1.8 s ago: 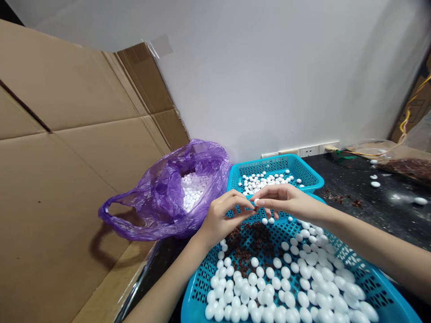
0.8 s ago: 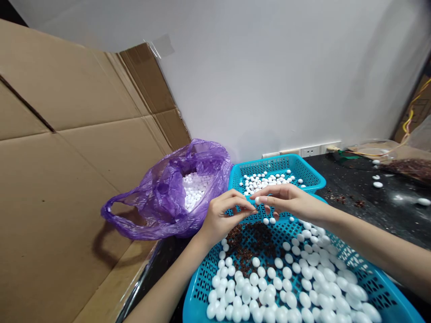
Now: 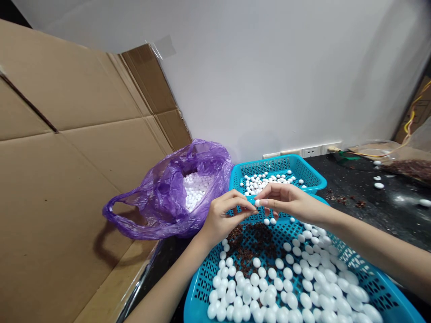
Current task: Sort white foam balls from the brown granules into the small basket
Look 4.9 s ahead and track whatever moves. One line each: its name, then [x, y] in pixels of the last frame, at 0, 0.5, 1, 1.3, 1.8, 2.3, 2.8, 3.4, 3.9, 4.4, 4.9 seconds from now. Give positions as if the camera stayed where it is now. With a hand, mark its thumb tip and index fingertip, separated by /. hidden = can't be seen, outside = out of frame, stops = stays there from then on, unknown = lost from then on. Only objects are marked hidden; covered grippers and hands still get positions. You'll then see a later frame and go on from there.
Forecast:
left hand: [253, 212]/[255, 212] [254, 211]/[252, 213] [253, 210]/[250, 212] [253, 211]/[250, 212] [252, 209]/[247, 208] [258, 220]/[262, 217] [257, 242]/[264, 241] [263, 242]/[262, 240] [262, 242]/[264, 243] [260, 238]/[261, 242] [259, 242]/[261, 244]
right hand: [259, 204]/[258, 206] [259, 207]/[259, 208] [259, 210]/[258, 209] [258, 209]/[260, 210] [260, 200]/[258, 198] [270, 181]/[267, 178] [278, 230]/[272, 234] [283, 237]/[280, 239] [284, 236]/[280, 240] [278, 238]/[280, 243] [278, 239]/[281, 244]

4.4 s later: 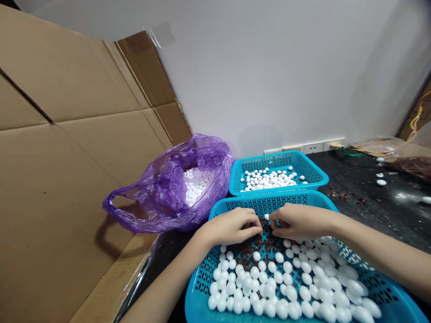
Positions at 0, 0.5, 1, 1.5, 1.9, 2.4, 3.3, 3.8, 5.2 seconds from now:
left hand: [260, 233]/[261, 236] [259, 237]/[260, 238] [257, 229]/[258, 230] [254, 205]/[260, 208] [251, 198]/[255, 197] [252, 200]/[245, 196] [252, 200]/[241, 200] [253, 201]/[240, 201] [251, 199]/[248, 197]
right hand: [278, 233]/[280, 237] [278, 233]/[280, 238] [280, 236]/[281, 239] [266, 222]/[268, 223] [263, 197]/[261, 195] [261, 197]/[255, 194] [262, 202]/[253, 196] [262, 203]/[255, 199] [268, 181]/[270, 180]

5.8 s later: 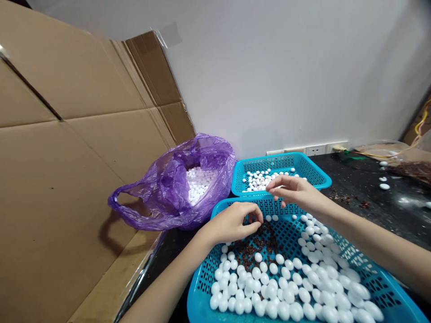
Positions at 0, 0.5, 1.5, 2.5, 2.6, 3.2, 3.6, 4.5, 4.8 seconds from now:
white foam ball: [279, 259] [279, 259] [268, 234] [262, 204] [262, 204] [262, 204] [262, 203] [262, 208] [261, 207]
left hand: [258, 224]/[262, 225] [256, 239]/[261, 239] [263, 213]/[262, 215] [256, 202]/[254, 205] [256, 202]/[254, 205] [256, 202]/[255, 204] [256, 202]/[252, 200] [261, 207]/[256, 206] [261, 206]/[256, 204]
right hand: [270, 191]/[269, 190] [272, 235]/[274, 238] [272, 238]/[269, 234] [265, 210]/[265, 203] [265, 210]/[265, 203] [264, 209]/[264, 203] [263, 208]/[262, 203] [263, 211]/[263, 208] [262, 211]/[262, 207]

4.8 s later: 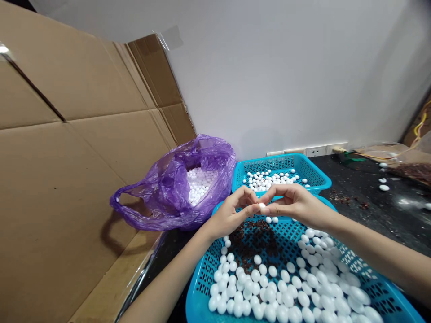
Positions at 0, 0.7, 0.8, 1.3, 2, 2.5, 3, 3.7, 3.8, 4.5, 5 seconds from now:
left hand: [261, 207]/[257, 205] [255, 203]/[256, 196] [255, 203]/[255, 195] [258, 203]/[255, 200] [261, 246]/[263, 241] [259, 247]/[261, 246] [257, 249]/[263, 250] [254, 224]/[260, 223] [255, 219]/[261, 215] [261, 216]/[260, 214] [260, 217]/[260, 218]
right hand: [263, 212]/[262, 207] [264, 205]/[259, 199] [264, 204]/[260, 198] [277, 177]/[274, 167] [286, 244]/[278, 249] [287, 252]/[279, 255] [277, 252]/[271, 253] [265, 222]/[263, 226] [263, 213]/[263, 217] [267, 207]/[266, 210] [269, 212]/[268, 214]

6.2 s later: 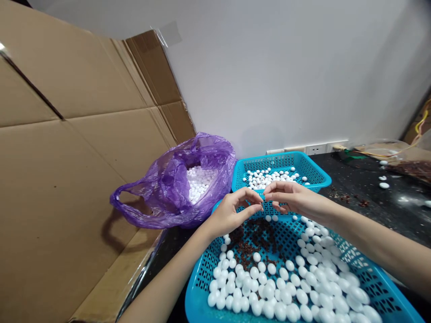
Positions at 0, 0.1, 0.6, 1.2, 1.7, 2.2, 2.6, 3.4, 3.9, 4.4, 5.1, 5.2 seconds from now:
left hand: [262, 208]/[261, 204] [261, 207]/[259, 202] [258, 202]/[260, 202] [264, 212]/[261, 212] [259, 229]/[261, 232] [254, 249]/[259, 242] [257, 243]/[259, 244] [259, 237]/[270, 231] [262, 216]/[260, 196] [262, 213]/[257, 197] stops
right hand: [265, 198]/[266, 199] [264, 201]/[265, 203] [265, 204]/[268, 209] [264, 204]/[269, 210] [269, 232]/[271, 237] [296, 290]/[281, 271] [291, 289]/[287, 275] [284, 273]/[283, 264] [266, 201]/[268, 201] [266, 197]/[263, 201] [266, 206]/[263, 200] [267, 205]/[263, 199]

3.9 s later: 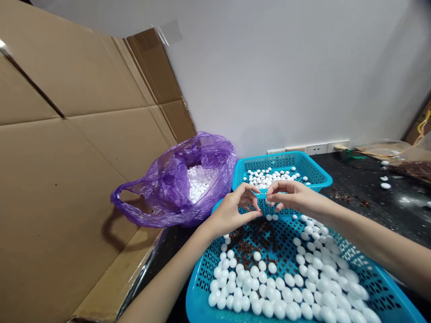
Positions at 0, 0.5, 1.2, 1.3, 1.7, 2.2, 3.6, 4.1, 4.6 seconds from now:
white foam ball: hidden [264, 202] [264, 202] [265, 201] [270, 217] hidden hidden hidden hidden
left hand: [262, 215]/[260, 196] [263, 212]/[257, 197] [263, 213]/[257, 197] [263, 213]/[257, 198] [263, 212]/[257, 197] [264, 213]/[258, 201] [260, 207]/[254, 200] stops
right hand: [267, 201]/[269, 200] [267, 196]/[264, 201] [267, 205]/[263, 199] [267, 205]/[263, 199] [272, 214]/[266, 216] [299, 264]/[294, 259] [265, 197]/[260, 195] [265, 200]/[257, 196] [266, 202]/[257, 197]

